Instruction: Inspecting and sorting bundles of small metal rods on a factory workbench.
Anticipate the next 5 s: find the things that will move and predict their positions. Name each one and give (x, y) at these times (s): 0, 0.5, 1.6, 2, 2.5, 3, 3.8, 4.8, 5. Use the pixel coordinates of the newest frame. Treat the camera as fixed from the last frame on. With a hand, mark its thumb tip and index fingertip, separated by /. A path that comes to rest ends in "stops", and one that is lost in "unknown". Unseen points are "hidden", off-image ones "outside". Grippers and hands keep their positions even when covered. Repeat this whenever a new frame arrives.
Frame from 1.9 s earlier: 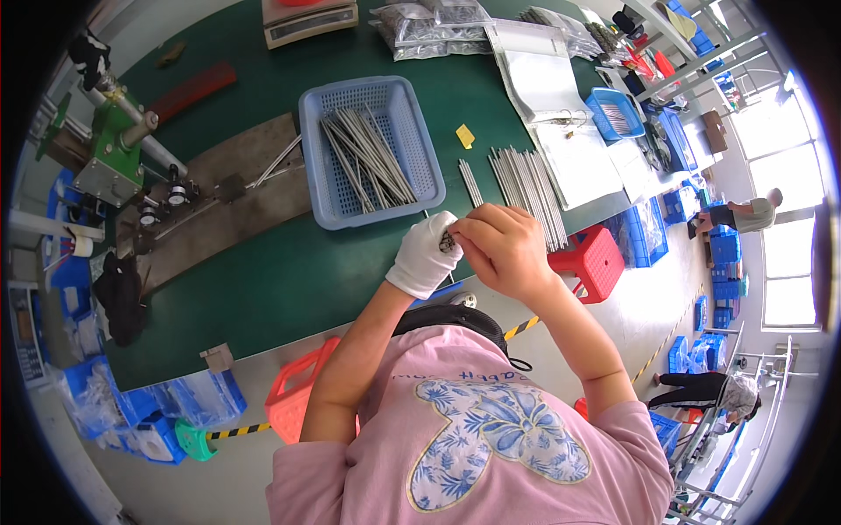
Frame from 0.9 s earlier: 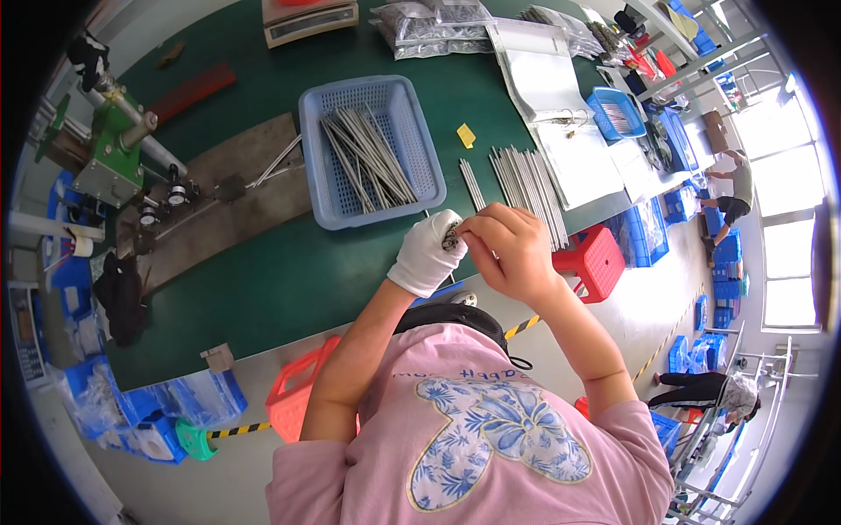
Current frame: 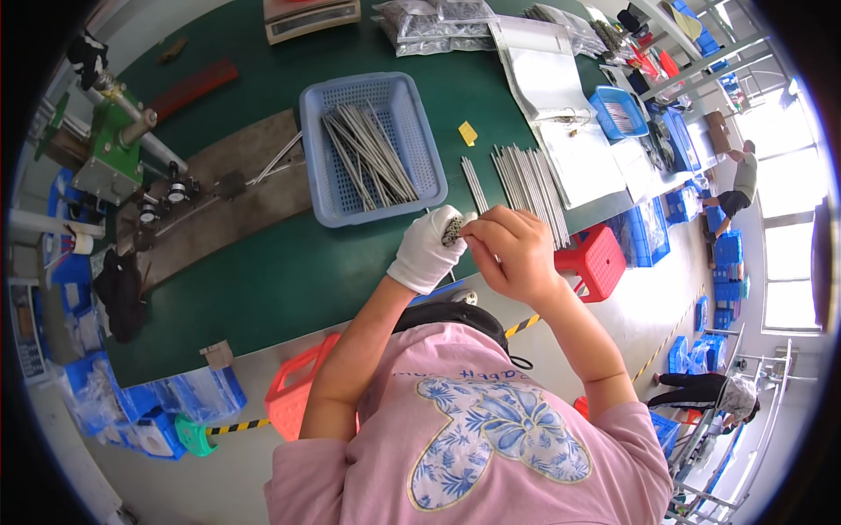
bundle of thin metal rods: (452, 231) (452, 232) (450, 234) (483, 241) (383, 156) stops
second bundle of thin metal rods: (474, 185) (474, 185) (474, 185) (474, 185) (474, 185) (474, 185) (558, 218) (613, 217) (632, 207)
small metal pin gauge: (460, 234) (457, 237) (539, 256) (566, 263) (563, 372) (558, 365) (584, 366) (550, 342) (546, 293)
left hand: (466, 235)/(456, 228) (471, 230)/(455, 233) (463, 234)/(455, 231) (499, 229)/(478, 236) (419, 176)/(403, 169) (423, 239)/(450, 243) (479, 215)/(488, 217) (502, 219)/(489, 216) (511, 225)/(495, 223)
right hand: (477, 238)/(470, 234) (475, 242)/(469, 238) (466, 243)/(461, 237) (584, 272)/(584, 265) (571, 376)/(570, 375) (566, 371)/(566, 371) (587, 370)/(588, 370) (554, 346)/(555, 346) (551, 305)/(554, 302)

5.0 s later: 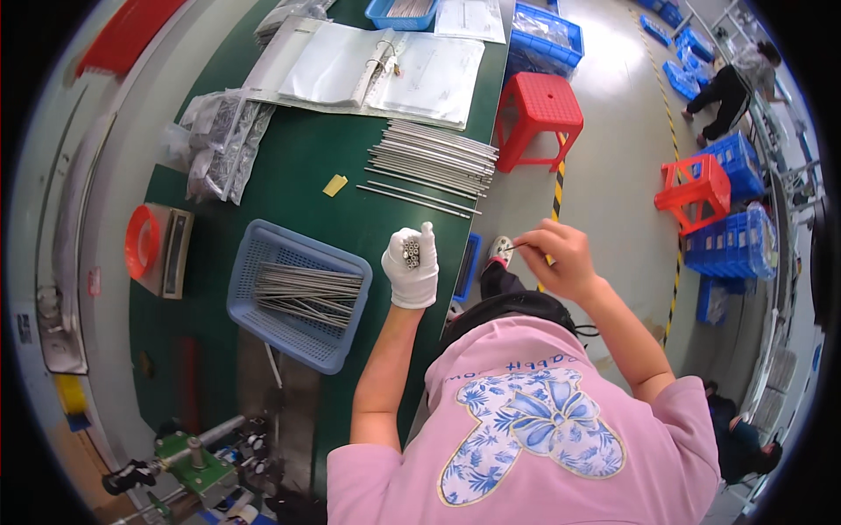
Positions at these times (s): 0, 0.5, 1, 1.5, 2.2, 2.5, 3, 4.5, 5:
second bundle of thin metal rods: (411, 251) (409, 258) (415, 250) (397, 244) (377, 253) (375, 252) (364, 250) (377, 252) (376, 251)
single metal rod: hidden hidden (424, 238) (508, 179) (453, 243) (450, 243) (434, 242) (427, 261) (427, 269)
small metal pin gauge: (510, 247) (458, 256) hidden hidden hidden hidden hidden hidden hidden
left hand: (430, 227)/(418, 242) (436, 228)/(427, 245) (449, 225)/(439, 231) (434, 209)/(421, 227) (405, 221)/(402, 237) (402, 221)/(399, 236) (385, 217)/(386, 230) (347, 220)/(360, 233) (349, 225)/(365, 243)
right hand: (525, 249)/(523, 246) (474, 252)/(469, 249) (425, 247)/(432, 233) (614, 111)/(610, 131) (509, 237)/(512, 246) (507, 239)/(511, 248) (514, 243)/(525, 262) (522, 292)/(521, 301) (517, 301)/(517, 311)

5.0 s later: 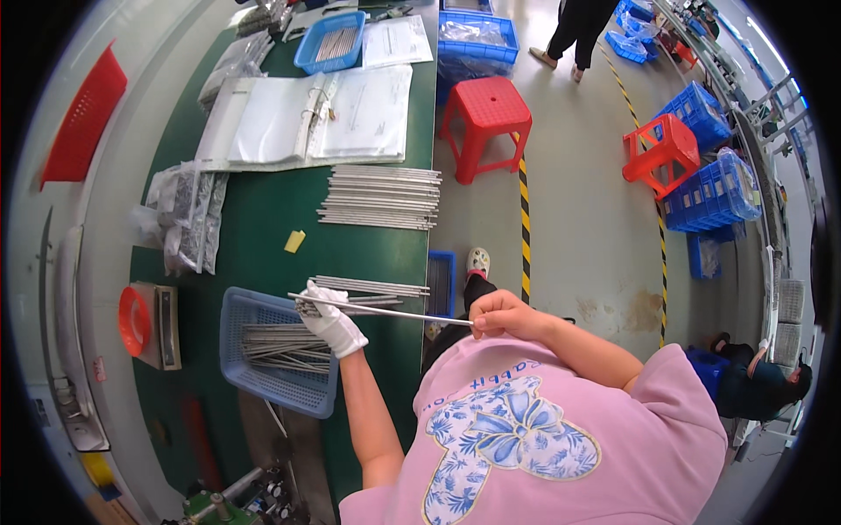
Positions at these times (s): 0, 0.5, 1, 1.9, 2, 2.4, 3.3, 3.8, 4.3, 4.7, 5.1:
second bundle of thin metal rods: (328, 306) (341, 314) (354, 330) (366, 327) (367, 329) (359, 324) (385, 310) (392, 306) stops
single metal rod: (381, 311) (455, 130) (472, 83) (355, 100) stops
small metal pin gauge: hidden hidden hidden hidden hidden (483, 202) (362, 321) (360, 325) (366, 319) stops
left hand: (305, 284)/(324, 296) (308, 297)/(324, 306) (312, 325)/(328, 330) (329, 336)/(341, 337) (329, 334)/(340, 336) (328, 317)/(342, 323) (393, 291)/(388, 295) (399, 292)/(390, 293) stops
right hand: (475, 323)/(478, 332) (506, 206)/(502, 217) (495, 141)/(494, 150) (403, 140)/(407, 143) (414, 151)/(418, 157) (488, 197)/(484, 203) (372, 312)/(358, 312) (370, 316)/(359, 320) (373, 311)/(365, 312) (378, 310)/(372, 311) (380, 308)/(374, 307)

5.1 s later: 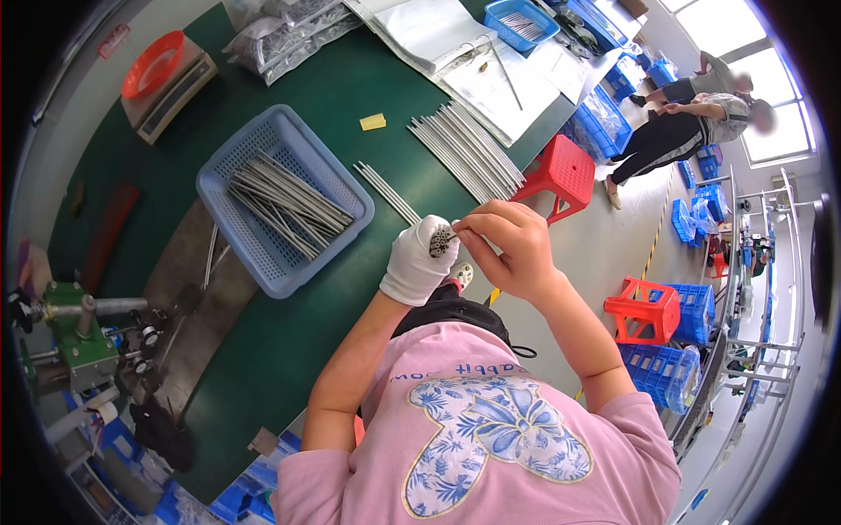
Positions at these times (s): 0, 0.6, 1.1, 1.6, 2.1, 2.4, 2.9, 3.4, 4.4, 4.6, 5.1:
right hand: (467, 233)/(466, 229) (466, 233)/(463, 228) (460, 232)/(463, 227) (455, 234)/(454, 228) (456, 240)/(459, 236) (462, 234)/(464, 230) (470, 238)/(464, 232) (468, 240)/(468, 236) (468, 246)/(464, 241) (463, 252)/(460, 246) (461, 249)/(461, 244)

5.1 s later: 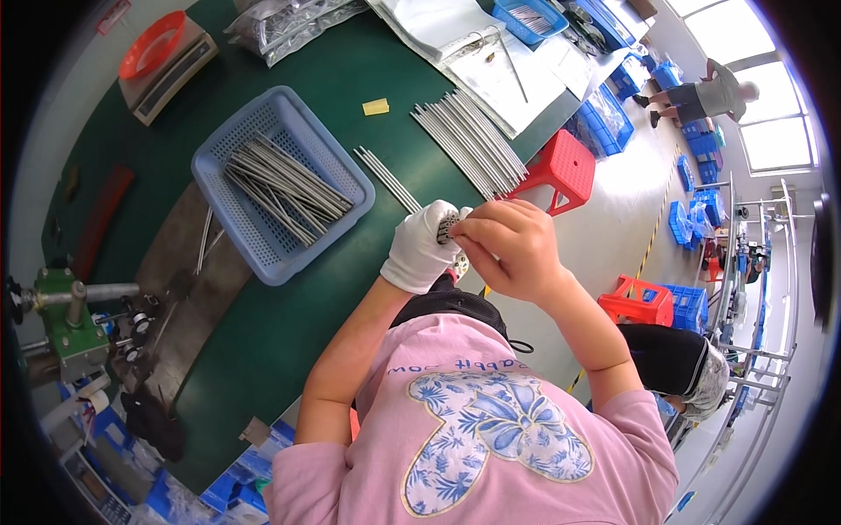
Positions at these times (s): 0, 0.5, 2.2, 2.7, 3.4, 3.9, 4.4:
second bundle of thin metal rods: (445, 230) (448, 231) (419, 269) (456, 226) stops
small brass gauge tool: (490, 58) (490, 58) hidden (514, 189) (482, 214) (471, 227) (475, 219)
left hand: (467, 227)/(452, 223) (464, 231)/(454, 221) (418, 252)/(424, 255) (466, 204)/(454, 218) (468, 216)/(455, 216) stops
right hand: (466, 240)/(466, 235) (468, 231)/(468, 226) (480, 73)/(481, 71) (512, 192)/(505, 181) (490, 217)/(483, 202) (484, 227)/(474, 214) (489, 221)/(478, 207)

